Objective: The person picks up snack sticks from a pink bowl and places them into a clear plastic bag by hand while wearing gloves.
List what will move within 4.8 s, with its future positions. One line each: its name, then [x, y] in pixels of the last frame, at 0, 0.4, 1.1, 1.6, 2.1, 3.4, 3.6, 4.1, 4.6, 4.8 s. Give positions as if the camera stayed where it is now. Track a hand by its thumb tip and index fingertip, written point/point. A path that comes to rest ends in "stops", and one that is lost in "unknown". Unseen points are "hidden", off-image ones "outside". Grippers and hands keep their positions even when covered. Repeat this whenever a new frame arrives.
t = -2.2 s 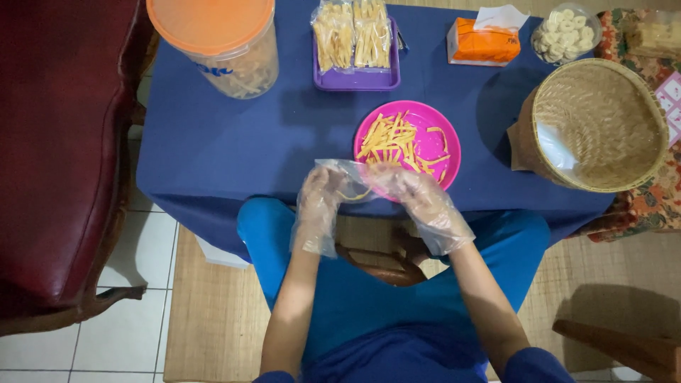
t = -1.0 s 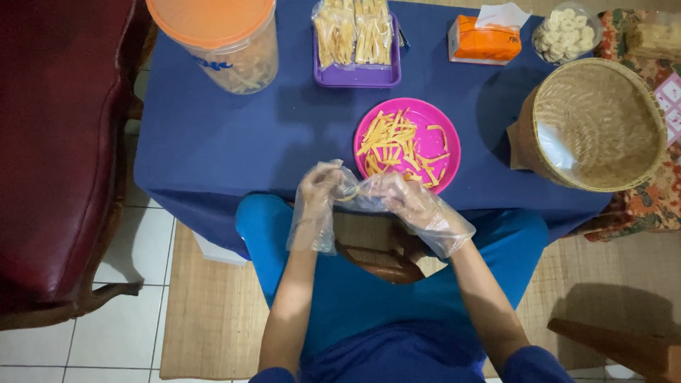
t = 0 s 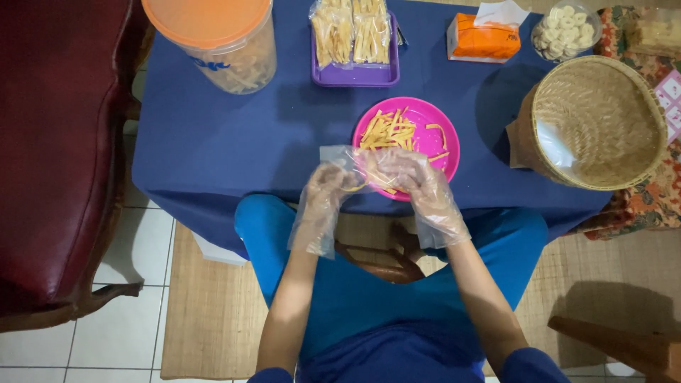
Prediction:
clear plastic bag: [353, 168] [357, 160] [356, 160] [354, 161] [354, 158] [334, 160] stops
curved yellow snack stick: [354, 188] [349, 179] [345, 177] [345, 175] [348, 170] [328, 167] stops
left hand: [343, 171]/[336, 167] [333, 167]/[330, 163] [322, 167]/[321, 168] [325, 168]/[318, 166] [331, 167]/[326, 158] [315, 163]/[317, 160] stops
right hand: [399, 174]/[400, 152] [399, 173]/[407, 138] [395, 184]/[401, 146] [386, 189]/[391, 153] [389, 190]/[397, 152] [441, 166]/[445, 150] [425, 170]/[427, 154] [415, 171]/[416, 158] [402, 157]/[401, 150] [405, 158]/[404, 153]

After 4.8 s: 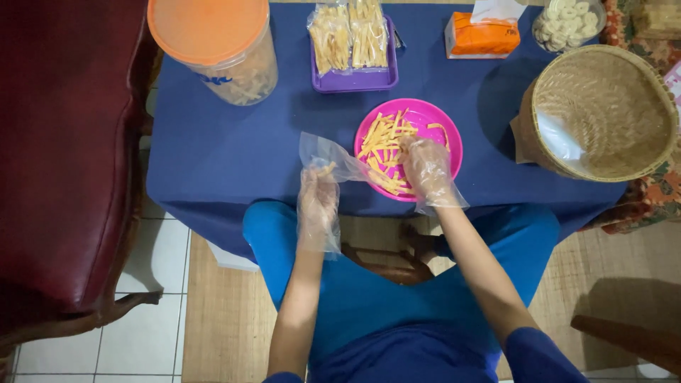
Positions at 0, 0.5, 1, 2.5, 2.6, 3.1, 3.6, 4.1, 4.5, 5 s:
clear plastic bag: [331, 160] [332, 160] [333, 159] [338, 160] [338, 160] [347, 160] [361, 162] [358, 164] [356, 162] [352, 156]
curved yellow snack stick: [327, 169] [329, 169] [330, 169] [332, 169] [332, 170] [340, 171] [351, 176] [354, 177] hidden hidden
short yellow snack stick: hidden hidden hidden [414, 154] [412, 157] [407, 176] [397, 162] [383, 168] [369, 174] [364, 169]
left hand: [313, 166]/[313, 165] [314, 166]/[313, 164] [313, 167]/[314, 163] [317, 167]/[318, 163] [317, 168]/[318, 163] [327, 170]/[323, 164] [334, 165]/[336, 168] [353, 177]/[338, 167] [349, 176]/[338, 164] [335, 170]/[337, 164]
right hand: [406, 159]/[405, 154] [406, 163]/[406, 159] [408, 162]/[408, 157] [413, 167]/[424, 145] [414, 164]/[427, 144] [410, 189]/[421, 165] [404, 165]/[421, 157] [394, 181]/[404, 156] [401, 157]/[398, 146] [393, 183]/[385, 138]

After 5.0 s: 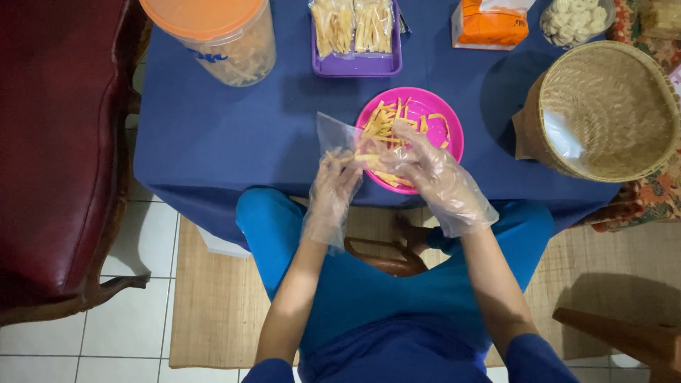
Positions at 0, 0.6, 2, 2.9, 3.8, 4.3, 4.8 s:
clear plastic bag: [354, 145] [361, 149] [373, 144] [360, 147] [328, 137] [319, 135] [321, 136]
short yellow snack stick: [366, 159] [368, 162] [374, 161] [361, 165] [322, 152] stops
left hand: [335, 158]/[337, 152] [348, 164]/[344, 155] [361, 169]/[359, 160] [349, 165]/[341, 150] [312, 154]/[307, 148] [311, 156]/[300, 145] [316, 158]/[299, 142]
right hand: [398, 175]/[392, 127] [395, 156]/[390, 145] [415, 138]/[403, 130] [402, 146]/[396, 138] [404, 160]/[399, 144] [403, 167]/[400, 161] [391, 148]/[391, 145]

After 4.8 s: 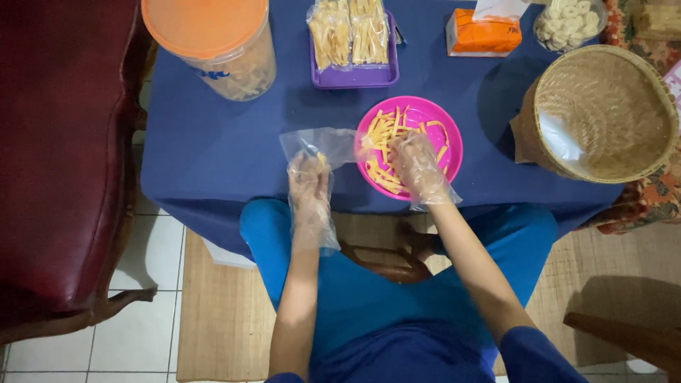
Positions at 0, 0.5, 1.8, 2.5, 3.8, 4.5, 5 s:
clear plastic bag: [321, 147] [329, 152] [350, 154] [355, 159] [331, 153] [336, 152] [336, 159]
short yellow snack stick: [321, 159] [327, 162] [345, 168] hidden hidden hidden hidden
long yellow snack stick: hidden [403, 150] [396, 166] [364, 167] [337, 157] [344, 160] [338, 167]
left hand: [317, 169]/[299, 154] [318, 167]/[302, 158] [339, 172]/[325, 164] [348, 172]/[335, 161] [331, 168]/[317, 160] [335, 170]/[316, 158] [332, 169]/[321, 161]
right hand: [389, 156]/[390, 153] [399, 154]/[402, 151] [409, 172]/[413, 165] [388, 170]/[386, 170] [362, 168]/[359, 159] [363, 163]/[364, 154] [372, 177]/[374, 166]

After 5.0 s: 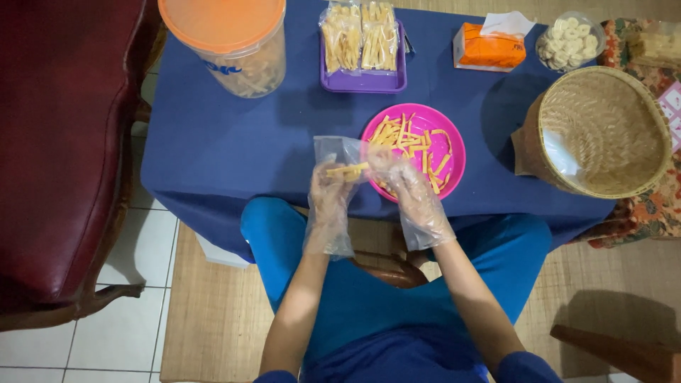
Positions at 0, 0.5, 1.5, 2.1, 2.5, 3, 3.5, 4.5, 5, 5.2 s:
clear plastic bag: [348, 160] [345, 166] [328, 163] [331, 167] [332, 171] [338, 164] [345, 163] [339, 162] stops
long yellow snack stick: [349, 168] [350, 175] [317, 170] [313, 166] [315, 167] [321, 162] [330, 164] hidden hidden hidden
thin yellow snack stick: hidden hidden hidden hidden hidden [399, 193] [370, 183] [339, 175] [331, 177] [332, 179]
left hand: [343, 169]/[331, 161] [332, 166]/[331, 168] [313, 167]/[311, 161] [310, 162]/[308, 157] [314, 166]/[310, 160] [315, 164]/[318, 150] [328, 169]/[329, 154] [370, 183]/[341, 153] [357, 182]/[341, 159] [341, 173]/[335, 160]
right hand: [384, 179]/[386, 168] [387, 186]/[390, 175] [405, 165]/[398, 163] [409, 131]/[406, 115] [409, 134]/[410, 120] [413, 200]/[422, 189] [375, 195]/[385, 187] [373, 176]/[373, 171] [371, 192]/[383, 191] [382, 184]/[394, 180]

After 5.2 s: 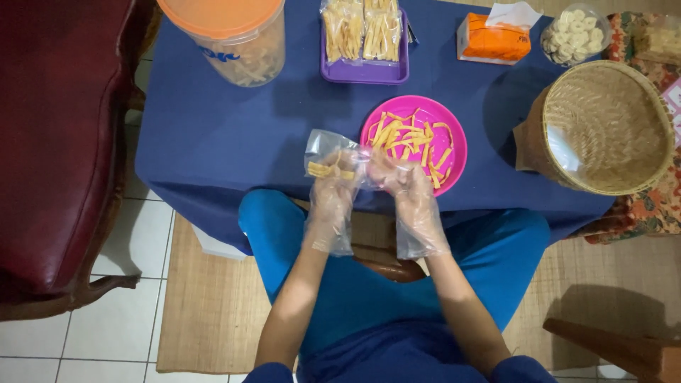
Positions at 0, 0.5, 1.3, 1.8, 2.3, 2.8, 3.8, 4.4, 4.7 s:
long yellow snack stick: hidden hidden hidden [412, 133] [428, 133] [413, 176] [358, 171] stops
left hand: [342, 167]/[336, 153] [311, 161]/[316, 152] [298, 160]/[298, 147] [293, 162]/[295, 146] [302, 160]/[306, 147] [307, 159]/[310, 147] [325, 161]/[326, 156] [332, 162]/[329, 155] [345, 164]/[332, 156]
right hand: [384, 179]/[397, 175] [424, 159]/[431, 158] [412, 134]/[413, 134] [418, 143]/[417, 134] [439, 138]/[450, 134] [425, 179]/[440, 169] [388, 174]/[386, 171] [380, 176]/[383, 175] [376, 171]/[380, 164]

